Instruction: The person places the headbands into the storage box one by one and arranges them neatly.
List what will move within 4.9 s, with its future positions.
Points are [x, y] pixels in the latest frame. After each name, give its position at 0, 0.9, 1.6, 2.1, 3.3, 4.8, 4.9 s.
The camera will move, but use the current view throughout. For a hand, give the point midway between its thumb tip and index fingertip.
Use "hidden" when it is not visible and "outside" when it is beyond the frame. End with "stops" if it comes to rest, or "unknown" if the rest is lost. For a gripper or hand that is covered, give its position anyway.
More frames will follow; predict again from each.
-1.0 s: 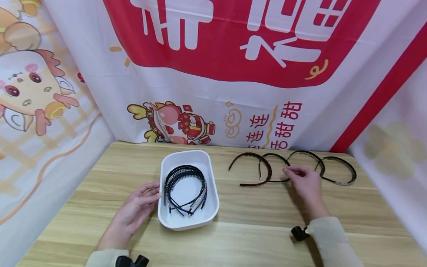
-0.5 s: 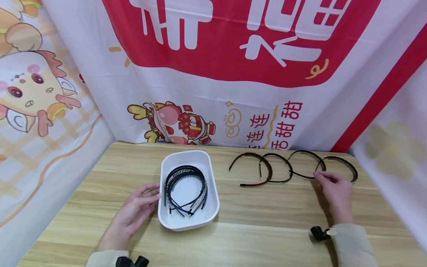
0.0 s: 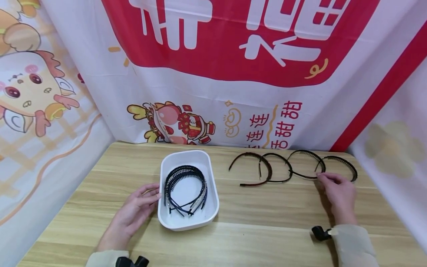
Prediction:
black toothed headband: [308, 164] [308, 164] [310, 163] [315, 159] [298, 155] [284, 157] [283, 158]
right hand: [313, 174] [314, 174] [317, 173] [321, 172] [307, 165] [294, 165] [294, 165]

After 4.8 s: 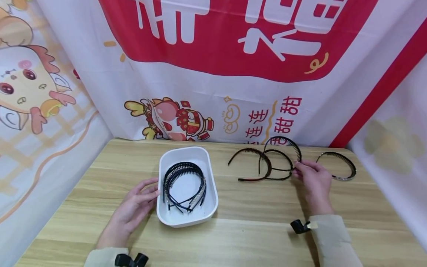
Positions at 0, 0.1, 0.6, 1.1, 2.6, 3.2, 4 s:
black toothed headband: [283, 154] [282, 154] [279, 154] [273, 154] [193, 171] [183, 178] [183, 179]
right hand: [294, 161] [293, 161] [290, 161] [285, 160] [207, 163] [195, 166] [194, 164]

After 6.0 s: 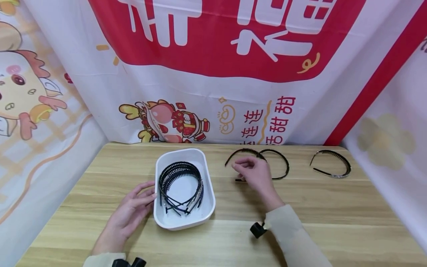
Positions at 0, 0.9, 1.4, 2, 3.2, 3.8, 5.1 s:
thin black headband: [274, 164] [274, 164] [273, 164] [273, 164] [272, 166] [272, 165] [264, 161]
right hand: [231, 164] [279, 169] [280, 172] [281, 172] [284, 171] [284, 170] [277, 166]

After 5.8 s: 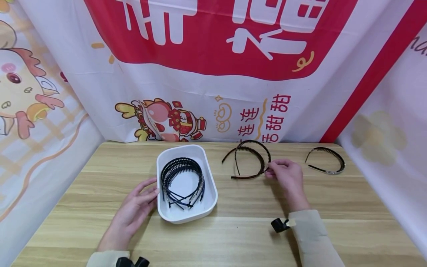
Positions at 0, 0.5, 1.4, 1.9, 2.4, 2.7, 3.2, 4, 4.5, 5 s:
thin black headband: [254, 159] [243, 158] [198, 166] [190, 172] [183, 175] stops
right hand: [267, 163] [257, 161] [215, 165] [206, 166] [197, 169] stops

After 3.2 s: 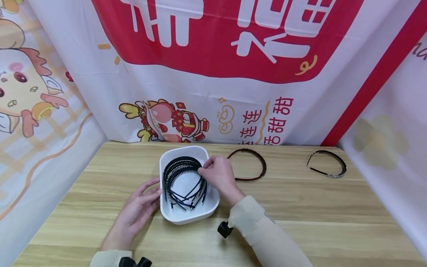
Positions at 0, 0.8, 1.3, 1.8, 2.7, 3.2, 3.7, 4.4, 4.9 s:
right hand: [199, 170] [199, 170] [199, 171] [200, 170] [224, 170] [242, 167] [253, 172] [260, 173] [262, 173]

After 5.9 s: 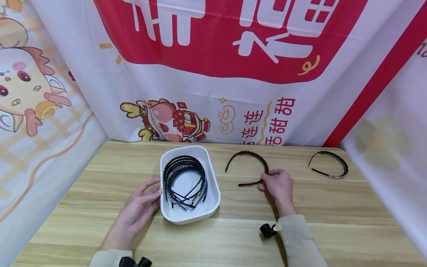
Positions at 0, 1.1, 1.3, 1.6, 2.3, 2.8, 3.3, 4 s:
dark brown toothed headband: [248, 168] [244, 159] [238, 153] [224, 152] [193, 168] [187, 173] [183, 174] [180, 173]
right hand: [262, 173] [259, 165] [253, 159] [241, 153] [210, 157] [202, 159] [199, 158] [195, 158]

